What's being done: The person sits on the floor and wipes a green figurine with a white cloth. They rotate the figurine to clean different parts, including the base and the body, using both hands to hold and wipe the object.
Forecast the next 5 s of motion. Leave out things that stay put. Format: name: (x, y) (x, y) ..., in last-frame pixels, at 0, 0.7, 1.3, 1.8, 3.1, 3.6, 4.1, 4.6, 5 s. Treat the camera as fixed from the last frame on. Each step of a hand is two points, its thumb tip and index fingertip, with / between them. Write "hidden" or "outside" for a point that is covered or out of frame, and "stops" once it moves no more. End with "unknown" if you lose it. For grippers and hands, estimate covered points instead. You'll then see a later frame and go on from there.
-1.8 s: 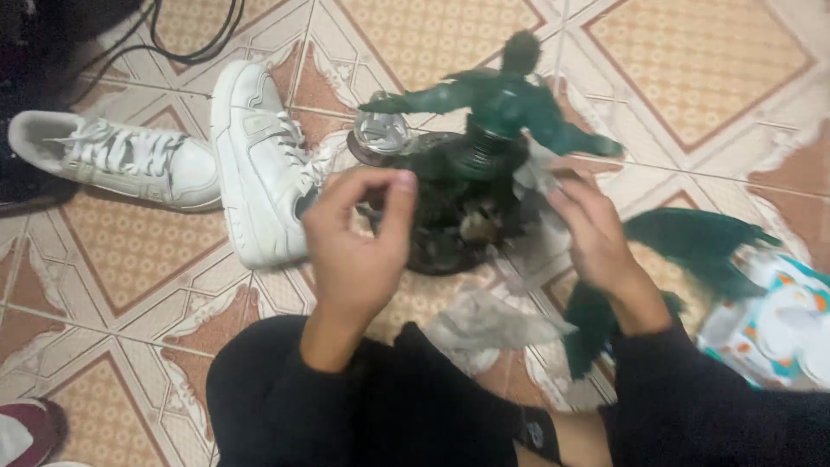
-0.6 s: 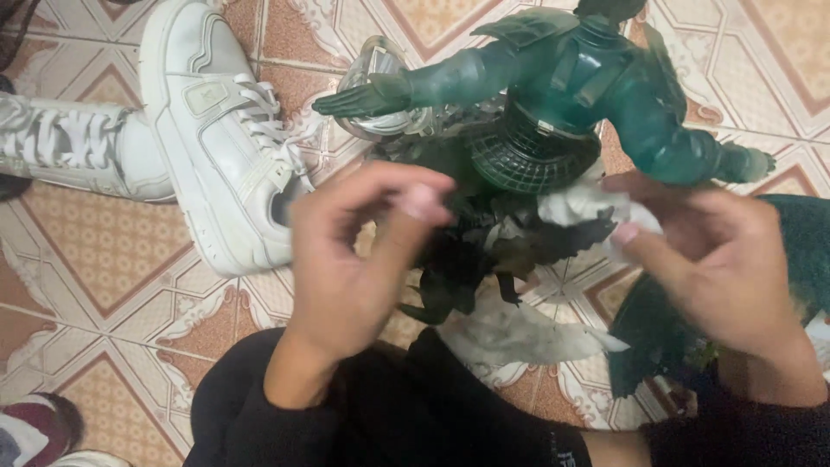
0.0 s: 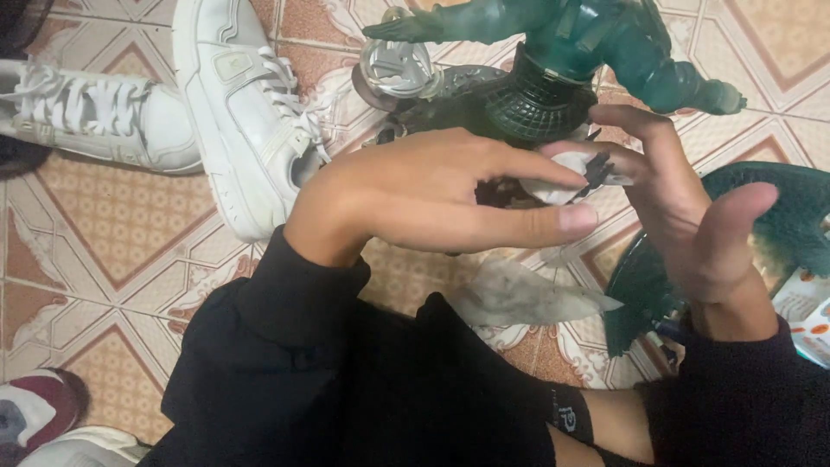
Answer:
green warrior figurine on dark base: (534, 110) (544, 117) (558, 107) (554, 116) (554, 118) (551, 121) (554, 145) (533, 185) (527, 196)
white cleaning wipe: (564, 179) (535, 171) (531, 167) (526, 171) (529, 170) (523, 177) (515, 181) (508, 173) (515, 175)
left hand: (583, 223)/(591, 185) (549, 326)/(503, 213) (524, 321)/(470, 222) (498, 323)/(488, 218) (510, 311)/(466, 251) (504, 306)/(479, 210) (487, 249)/(467, 145) (472, 265)/(437, 171) (469, 268)/(443, 168)
right hand: (773, 198)/(585, 115) (777, 180)/(634, 151) (809, 171)/(637, 151) (772, 179)/(614, 161) (766, 177)/(614, 153) (761, 177)/(620, 150) (507, 270)/(497, 226) (488, 261)/(492, 213) (490, 246)/(491, 221)

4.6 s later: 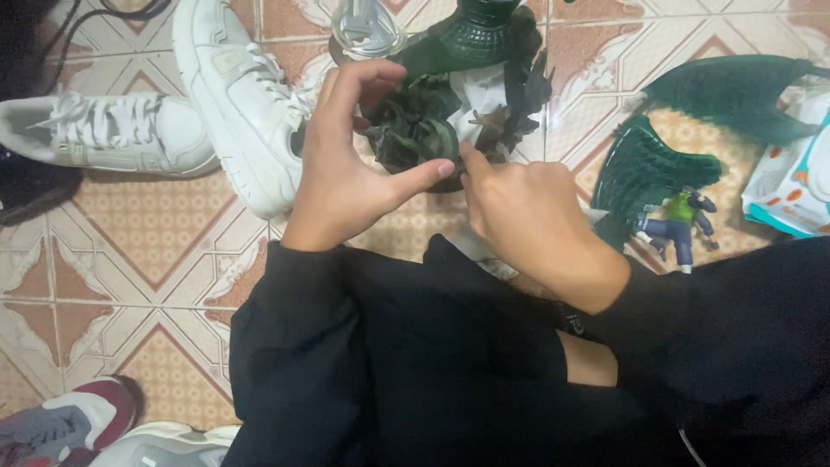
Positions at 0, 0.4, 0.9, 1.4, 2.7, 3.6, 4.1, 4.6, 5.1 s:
green warrior figurine on dark base: (473, 54) (472, 60) (467, 64) (469, 66) (483, 60) (488, 38) (482, 44) (484, 41) (477, 41)
white cleaning wipe: (476, 101) (481, 100) (482, 102) (483, 104) (478, 110) (627, 94) (620, 120) (498, 139) (514, 151)
left hand: (449, 161)/(404, 80) (448, 167)/(409, 78) (451, 177)/(408, 84) (453, 180)/(410, 86) (452, 177)/(413, 84) (451, 180)/(434, 107) (448, 179)/(435, 129) (452, 175)/(439, 122) (452, 172)/(437, 116)
right hand: (474, 185)/(469, 142) (473, 170)/(469, 148) (478, 168)/(468, 153) (476, 166)/(469, 162) (506, 139)/(487, 134) (689, 75)/(687, 68) (676, 87)/(676, 85) (491, 164)/(489, 158) (471, 197)/(465, 156)

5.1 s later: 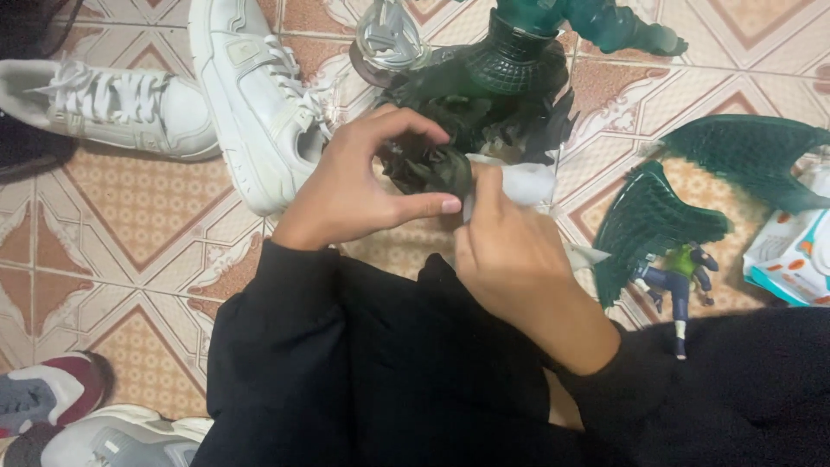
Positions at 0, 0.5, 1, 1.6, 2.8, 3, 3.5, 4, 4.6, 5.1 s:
green warrior figurine on dark base: (499, 75) (492, 83) (488, 82) (497, 84) (500, 86) (501, 83) (498, 81) (499, 85) (497, 91) (510, 90)
white cleaning wipe: (521, 185) (523, 181) (496, 196) (516, 184) (472, 215) (474, 214) (486, 213) (489, 207) (507, 253) (479, 257)
left hand: (457, 204)/(448, 144) (453, 206)/(444, 142) (455, 210)/(441, 136) (456, 208)/(444, 136) (453, 209)/(448, 133) (453, 210)/(448, 132) (454, 215)/(444, 133) (454, 217)/(443, 134) (452, 221)/(442, 134) (454, 215)/(445, 135)
right hand: (472, 226)/(471, 183) (460, 227)/(472, 151) (459, 230)/(476, 162) (420, 247)/(461, 119) (404, 232)/(463, 102) (412, 233)/(468, 105) (474, 227)/(502, 138) (533, 220)/(536, 163) (553, 309)/(553, 277) (507, 266)/(512, 248)

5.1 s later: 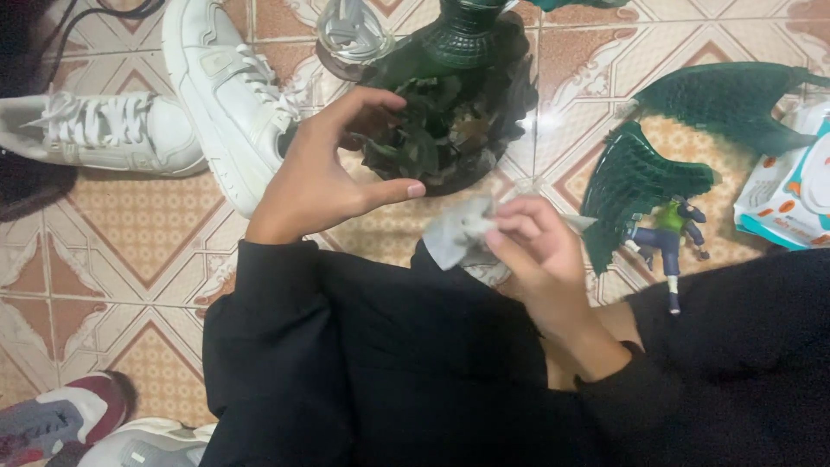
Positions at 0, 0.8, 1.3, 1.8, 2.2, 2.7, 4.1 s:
green warrior figurine on dark base: (460, 58) (456, 55) (448, 48) (451, 47) (445, 49) (456, 42) (450, 52)
white cleaning wipe: (460, 231) (705, 142) (517, 147) (562, 90) (525, 87) (549, 62) (557, 79)
left hand: (424, 188)/(406, 111) (423, 181)/(405, 104) (425, 186)/(406, 101) (428, 190)/(409, 111) (383, 178)/(356, 65) (442, 38)/(426, 11) (457, 24)/(450, 65)
right hand: (488, 236)/(492, 218) (540, 209)/(526, 145) (530, 177)/(542, 125) (579, 113)/(593, 37) (557, 74)/(525, 39) (657, 51)/(592, 32) (675, 96)/(611, 51)

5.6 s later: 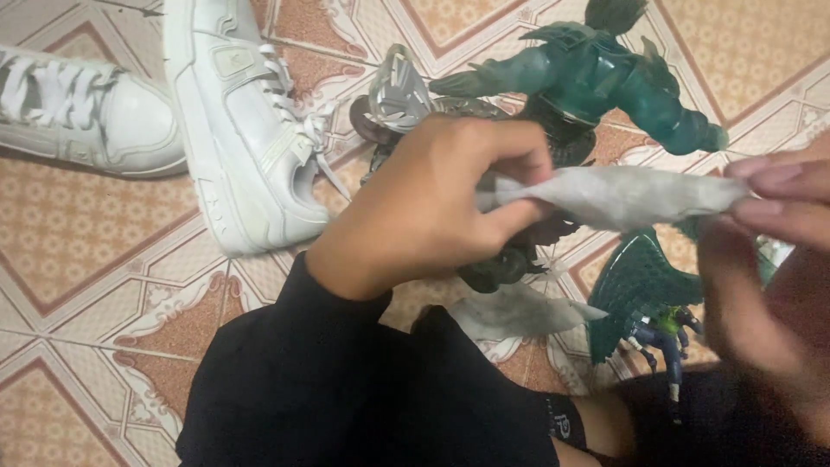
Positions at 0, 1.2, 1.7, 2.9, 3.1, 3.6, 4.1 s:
white cleaning wipe: (622, 197) (544, 209) (555, 196) (562, 187) (561, 189) (535, 205) (552, 182)
left hand: (539, 210)/(535, 204) (467, 227)/(480, 261) (518, 229)/(524, 235) (507, 227)/(496, 239) (526, 223)/(513, 241) (558, 178)/(518, 221) (599, 189)/(543, 263)
right hand: (729, 215)/(747, 216) (638, 249)/(643, 257) (637, 252)/(644, 260) (631, 250)/(638, 256) (636, 246)/(640, 252) (570, 259)/(544, 199) (556, 263)/(560, 251)

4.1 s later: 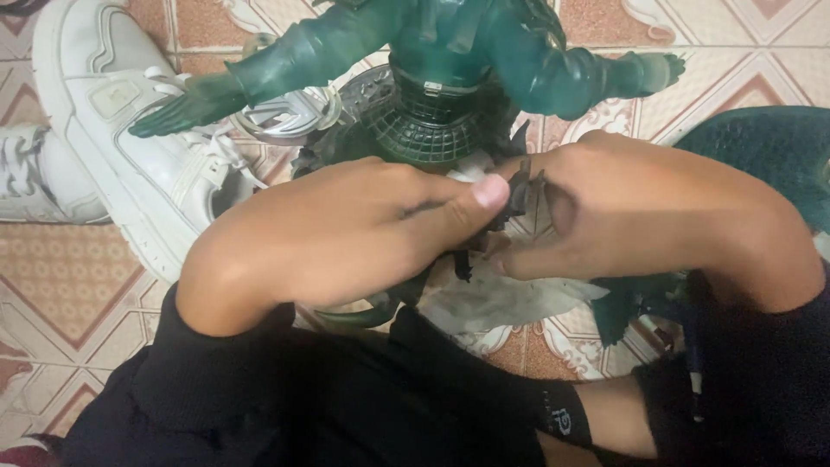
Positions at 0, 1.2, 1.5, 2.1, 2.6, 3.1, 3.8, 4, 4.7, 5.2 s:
green warrior figurine on dark base: (431, 132) (429, 126) (419, 131) (424, 131) (422, 132) (429, 122) (456, 117) (504, 108) (542, 115) (501, 138)
white cleaning wipe: (473, 169) (497, 161) (494, 180) (481, 184) (479, 182) (484, 182) (528, 168) (536, 165) (516, 181) (695, 106)
left hand: (501, 182)/(475, 271) (547, 271)/(507, 166) (552, 281)/(491, 201) (532, 289)/(487, 231) (532, 296)/(461, 255) (539, 303)/(521, 226) (542, 321)/(543, 158) (510, 321)/(534, 157) (549, 287)/(573, 154) (491, 254)/(505, 160)
right hand: (499, 265)/(512, 244) (546, 272)/(487, 190) (579, 265)/(519, 190) (568, 243)/(523, 170) (567, 245)/(530, 173) (560, 226)/(529, 181) (557, 210)/(555, 188) (577, 190)/(581, 188) (543, 153)/(549, 172) (717, 71)/(721, 69)

